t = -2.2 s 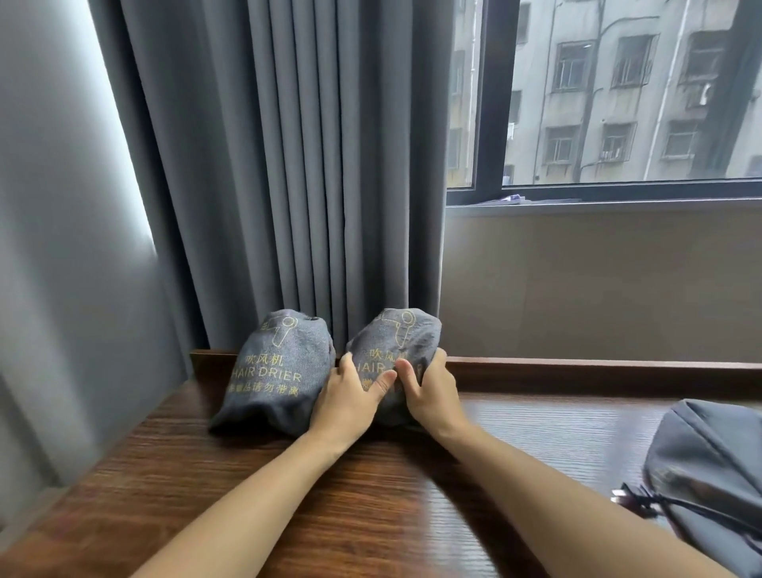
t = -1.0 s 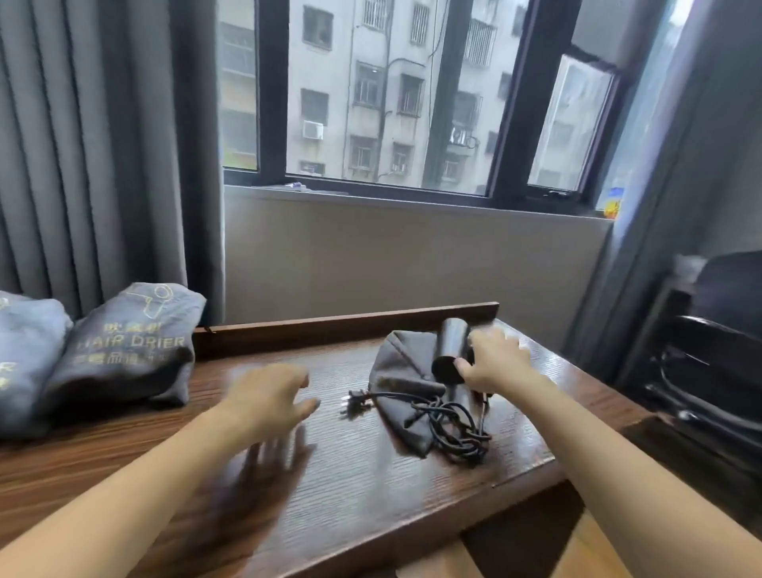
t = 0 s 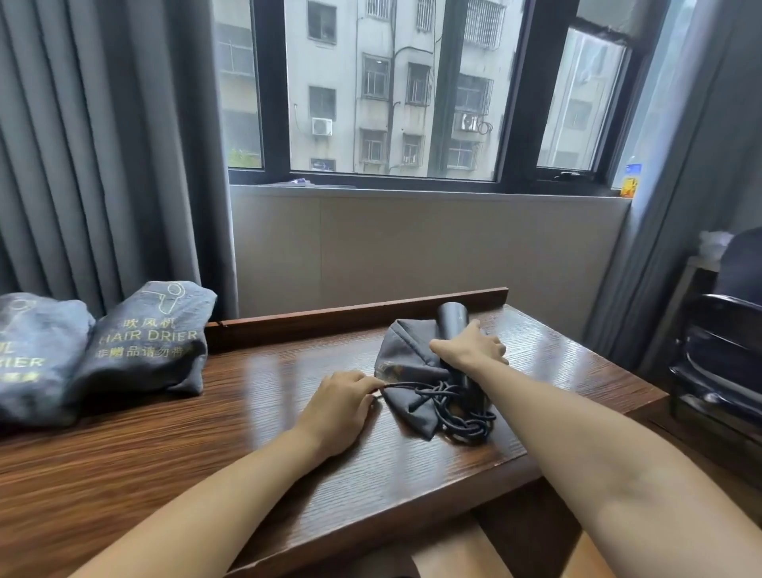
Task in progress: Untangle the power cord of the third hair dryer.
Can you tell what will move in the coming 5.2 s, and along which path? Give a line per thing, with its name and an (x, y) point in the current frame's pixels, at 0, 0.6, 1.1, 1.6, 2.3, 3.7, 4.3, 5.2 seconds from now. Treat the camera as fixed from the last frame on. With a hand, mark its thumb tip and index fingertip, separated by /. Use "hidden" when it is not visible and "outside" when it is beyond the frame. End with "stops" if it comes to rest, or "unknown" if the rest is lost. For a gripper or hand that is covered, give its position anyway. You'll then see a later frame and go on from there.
black hair dryer with cord: (457, 358) (323, 308) (277, 389) (269, 387) (257, 389) (259, 387) (258, 390) (262, 380)
left hand: (372, 397)/(382, 386) (193, 303)/(193, 295) (173, 397)/(174, 395) (182, 391)/(181, 391) (150, 362)/(141, 347) (231, 365)/(240, 336) (233, 371)/(233, 354) (219, 362)/(219, 354)
right hand: (433, 347)/(473, 335) (286, 294)/(324, 286) (232, 380)/(281, 354) (242, 357)/(244, 374) (224, 392)/(229, 399) (227, 353)/(243, 360) (235, 363)/(236, 357) (271, 332)/(273, 337)

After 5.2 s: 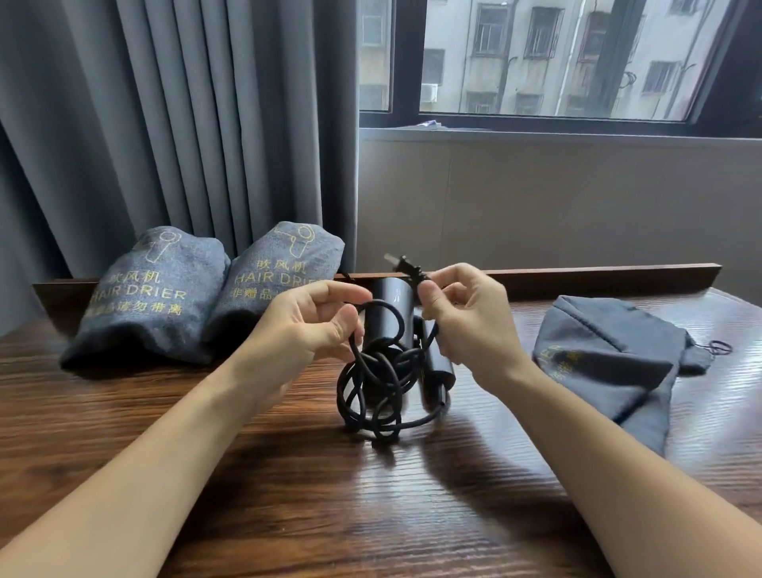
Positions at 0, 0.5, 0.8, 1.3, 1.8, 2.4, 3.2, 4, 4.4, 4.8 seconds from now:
black hair dryer with cord: (393, 346) (392, 349) (394, 349) (384, 346) (371, 356) (370, 346) (371, 344) (384, 333) (392, 341) (398, 339)
left hand: (367, 316)/(364, 307) (338, 277)/(374, 318) (395, 343)/(380, 346) (355, 313)/(363, 337) (357, 309)/(363, 329) (352, 288)/(367, 310) (347, 283)/(344, 282) (370, 332)/(364, 332) (350, 317)/(350, 325) (384, 339)/(378, 330)
right hand: (422, 287)/(425, 294) (441, 278)/(440, 285) (439, 287)/(432, 268) (421, 288)/(417, 292) (393, 315)/(394, 325) (356, 374)/(370, 319) (384, 321)/(372, 310) (361, 343)/(376, 306) (403, 327)/(390, 312) (396, 337)/(377, 317)

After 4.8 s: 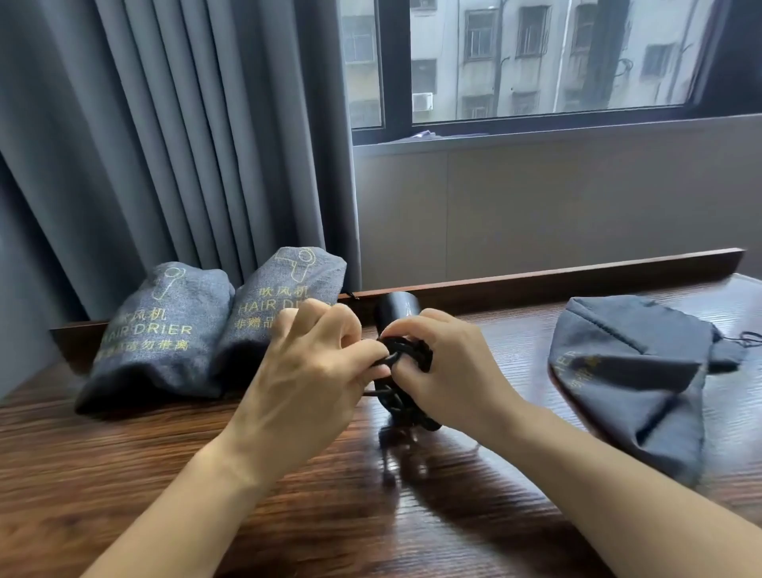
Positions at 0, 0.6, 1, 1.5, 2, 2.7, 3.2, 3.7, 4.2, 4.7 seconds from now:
black hair dryer with cord: (402, 360) (402, 358) (403, 355) (403, 352) (402, 361) (407, 380) (412, 377) (413, 375) (411, 362) (406, 364)
left hand: (386, 362)/(380, 353) (301, 300)/(312, 307) (322, 311)/(321, 312) (362, 338)/(343, 338) (366, 354)/(329, 337) (371, 354)/(346, 340) (365, 339)/(361, 336) (392, 349)/(394, 349) (356, 345)/(351, 338) (365, 328)/(377, 359)
right hand: (400, 357)/(379, 338) (412, 339)/(393, 329) (432, 324)/(410, 305) (428, 333)/(408, 325) (402, 330)/(385, 341) (383, 392)/(381, 399) (379, 382)/(395, 396) (398, 351)/(380, 353) (441, 330)/(451, 307) (429, 304)/(415, 301)

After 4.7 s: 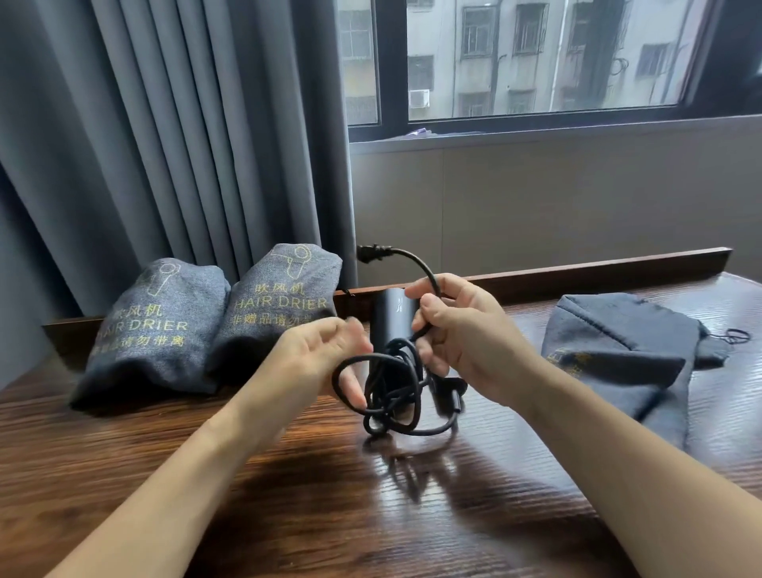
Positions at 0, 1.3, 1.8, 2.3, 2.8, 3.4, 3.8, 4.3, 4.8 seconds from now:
black hair dryer with cord: (400, 360) (394, 358) (387, 359) (389, 355) (385, 355) (394, 354) stops
left hand: (360, 324)/(372, 355) (337, 337)/(343, 344) (356, 325)/(350, 355) (324, 297)/(326, 345) (337, 343)/(344, 344) (356, 342)/(358, 365) (369, 354)/(369, 377) (356, 331)/(361, 374) (367, 349)/(360, 360)
right hand: (423, 301)/(410, 298) (402, 322)/(407, 329) (395, 328)/(409, 340) (405, 313)/(419, 328) (392, 338)/(405, 344) (403, 323)/(409, 327) (410, 320)/(416, 325) (409, 325)/(408, 311) (385, 323)/(403, 317)

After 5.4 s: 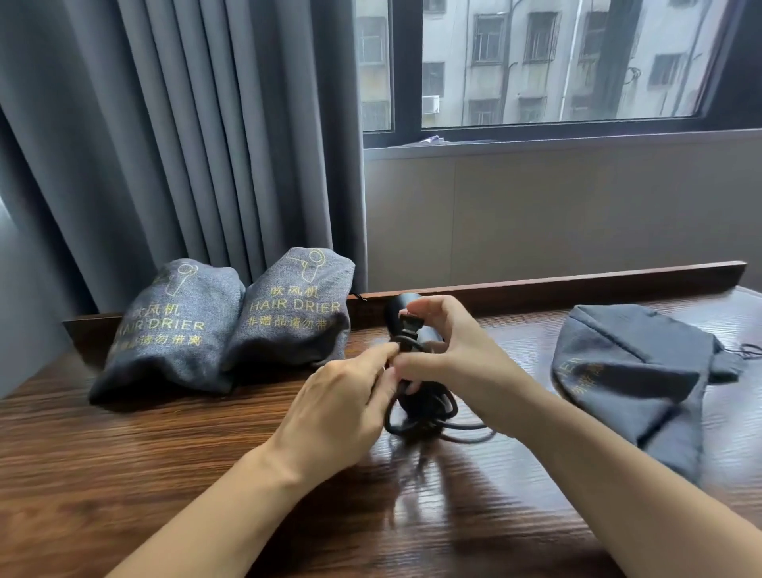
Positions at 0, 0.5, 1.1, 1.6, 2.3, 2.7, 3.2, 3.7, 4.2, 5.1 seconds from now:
left hand: (399, 370)/(406, 348) (367, 357)/(387, 349) (355, 351)/(372, 360) (346, 346)/(357, 363) (316, 326)/(329, 306) (396, 367)/(366, 381) (369, 346)/(372, 357) (390, 353)/(389, 363) (360, 324)/(356, 340) (355, 345)/(374, 348)
right hand: (398, 368)/(406, 312) (412, 352)/(400, 319) (430, 343)/(399, 326) (438, 345)/(405, 334) (437, 327)/(429, 312) (427, 339)/(434, 337) (395, 375)/(386, 358) (384, 386)/(385, 375) (409, 337)/(420, 341) (390, 340)/(397, 370)

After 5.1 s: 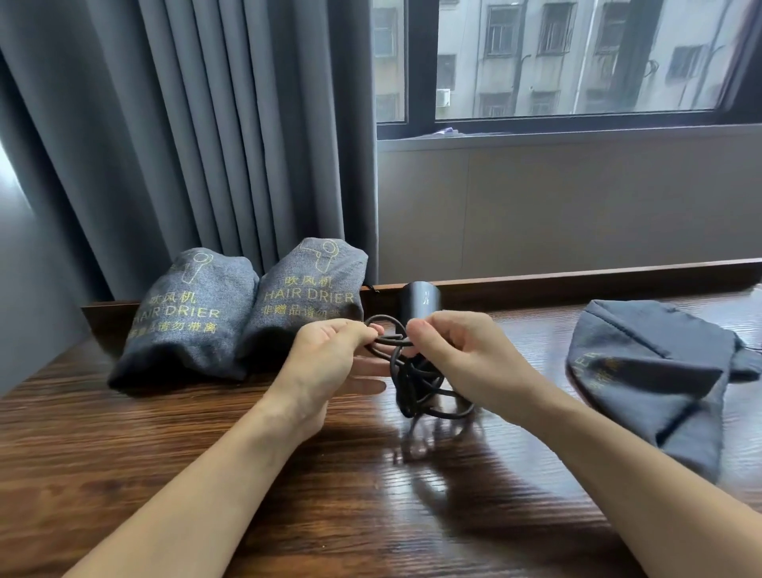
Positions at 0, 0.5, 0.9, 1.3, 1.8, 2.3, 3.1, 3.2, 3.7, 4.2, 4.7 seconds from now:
left hand: (371, 334)/(389, 338) (364, 339)/(380, 337) (362, 334)/(376, 335) (358, 335)/(374, 343) (347, 342)/(369, 345) (354, 332)/(356, 335) (329, 322)/(341, 329) (332, 321)/(344, 327) (378, 320)/(390, 297) (348, 303)/(364, 301) (376, 311)/(373, 295)
right hand: (407, 329)/(413, 360) (427, 314)/(416, 344) (446, 297)/(427, 326) (445, 297)/(454, 341) (472, 282)/(498, 311) (494, 262)/(493, 298) (470, 278)/(487, 276) (462, 282)/(477, 280) (493, 283)/(490, 300) (486, 287)/(505, 333) (405, 364)/(402, 348)

